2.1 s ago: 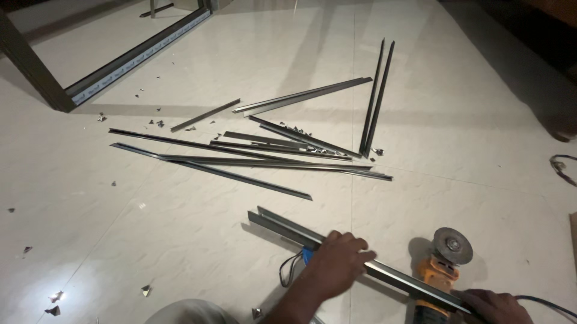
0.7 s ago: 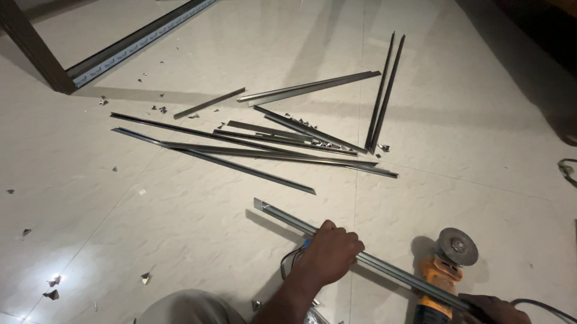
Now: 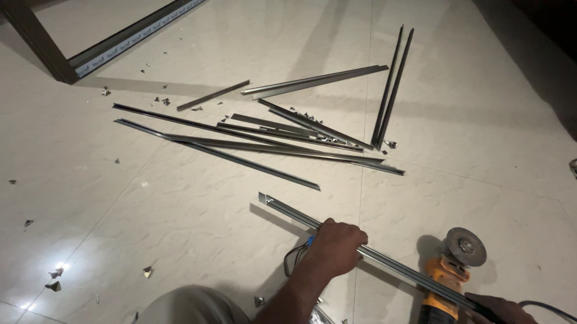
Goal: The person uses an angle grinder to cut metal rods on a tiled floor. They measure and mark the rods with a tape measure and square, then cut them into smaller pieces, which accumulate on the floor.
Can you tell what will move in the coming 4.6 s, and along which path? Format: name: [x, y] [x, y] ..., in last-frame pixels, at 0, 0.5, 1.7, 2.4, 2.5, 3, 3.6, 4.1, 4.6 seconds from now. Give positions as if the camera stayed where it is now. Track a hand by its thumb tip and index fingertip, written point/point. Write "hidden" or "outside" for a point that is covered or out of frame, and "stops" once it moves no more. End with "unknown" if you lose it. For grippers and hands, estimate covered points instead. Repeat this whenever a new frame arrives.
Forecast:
short silver metal channel: [370, 253] [369, 253] [367, 254] [366, 256] [365, 257] [363, 257] [330, 239] [242, 212] [232, 230]
long dark metal strip: [460, 304] [458, 304] [455, 304] [464, 306] [465, 308] [488, 320] [473, 313] [370, 272] [347, 258]
left hand: [357, 258]/[363, 246] [350, 250]/[360, 245] [346, 249]/[356, 244] [380, 273]/[374, 266] [377, 270]/[372, 266] [365, 264]/[363, 257] [329, 247]/[328, 238] [363, 278]/[346, 264] [326, 262]/[315, 251]
right hand: [456, 307]/[461, 288] [454, 300]/[467, 288] [448, 304]/[456, 293] [458, 307]/[463, 297] [456, 309]/[462, 298] [476, 322]/[480, 306] [452, 315]/[454, 296] [368, 283]/[367, 261] [340, 262]/[331, 248]

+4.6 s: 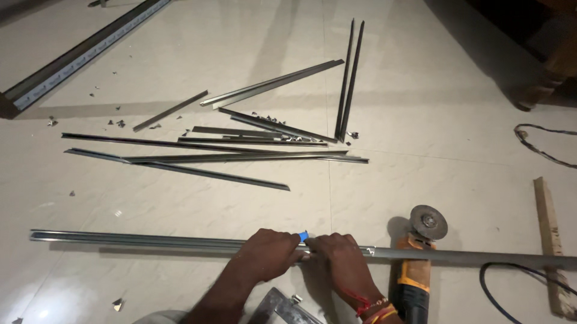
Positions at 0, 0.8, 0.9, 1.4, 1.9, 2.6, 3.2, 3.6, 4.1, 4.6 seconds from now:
white pen with green tip: hidden hidden hidden [438, 263] [414, 264] [412, 261] [413, 259] [414, 257] [414, 255] [409, 256]
right hand: [318, 255]/[307, 243] outside/[332, 322] outside/[333, 318] [400, 254]/[400, 249] [384, 256]/[386, 248] [383, 254]/[386, 248] [381, 258]/[383, 252] [383, 255]/[385, 250] [382, 258]/[383, 252] [381, 262]/[381, 256]

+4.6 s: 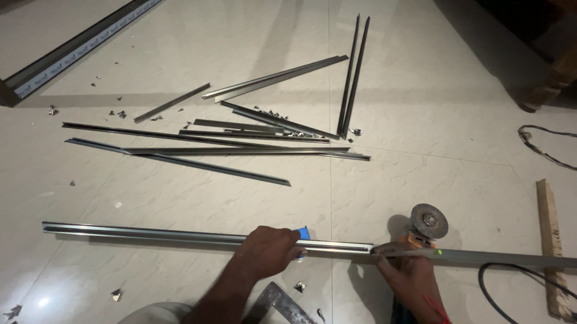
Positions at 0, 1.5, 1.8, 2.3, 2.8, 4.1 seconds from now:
short silver metal channel: [210, 238] [185, 225] [188, 248] [197, 194] [190, 195] [190, 195]
long dark metal strip: [325, 248] [327, 242] [316, 257] [323, 256] [300, 252] [327, 224]
left hand: [302, 253]/[292, 246] [288, 225]/[279, 223] [285, 234]/[276, 234] [269, 205]/[278, 180] [342, 262]/[333, 251] [315, 243]/[308, 227]
right hand: [379, 259]/[380, 253] [388, 258]/[385, 256] [388, 260]/[386, 255] [382, 263]/[383, 252] [384, 257]/[387, 247] [400, 274]/[412, 282]

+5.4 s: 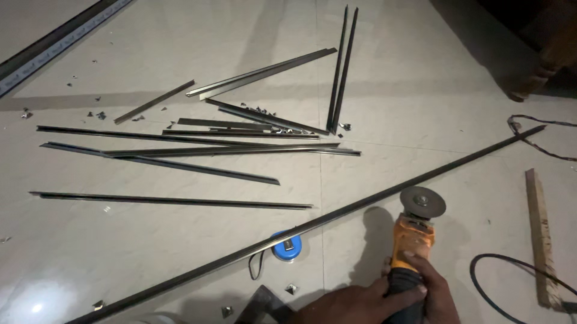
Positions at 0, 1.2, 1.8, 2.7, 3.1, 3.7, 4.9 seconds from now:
long dark metal strip: [320, 221] [323, 224] [342, 222] [358, 226] [365, 236] stops
orange angle grinder: [414, 243] [416, 245] [415, 249] [413, 252] [412, 254] [414, 255] [411, 258]
left hand: outside/[420, 297] [292, 235]/[296, 232] [316, 236]/[311, 227] [343, 242]/[336, 235] [357, 247]/[351, 240] stops
right hand: [408, 253]/[389, 260] [404, 260]/[403, 252] [403, 264]/[412, 261] [397, 272]/[416, 264] [399, 279]/[417, 267] [400, 281]/[419, 270] [396, 283]/[418, 272]

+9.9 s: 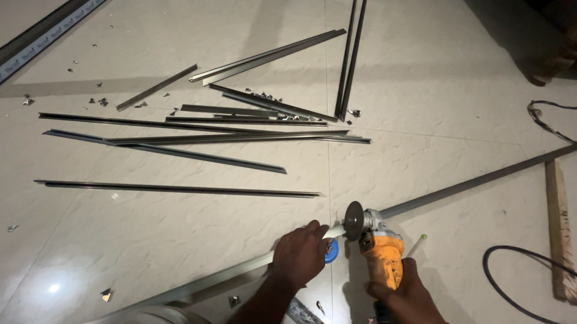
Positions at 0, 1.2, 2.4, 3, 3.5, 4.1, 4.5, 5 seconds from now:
long dark metal strip: [337, 231] [339, 229] [339, 228] [340, 226] [338, 230] [231, 278] [208, 273] [209, 273]
orange angle grinder: [383, 257] [385, 254] [385, 255] [385, 255] [398, 255] [409, 264] [401, 268] [393, 272]
right hand: [367, 284]/[390, 269] [370, 281]/[392, 266] [369, 283]/[393, 269] [370, 284]/[394, 269] [385, 278]/[401, 270] [405, 289]/[409, 279] [387, 311]/[385, 286] [388, 292]/[393, 288]

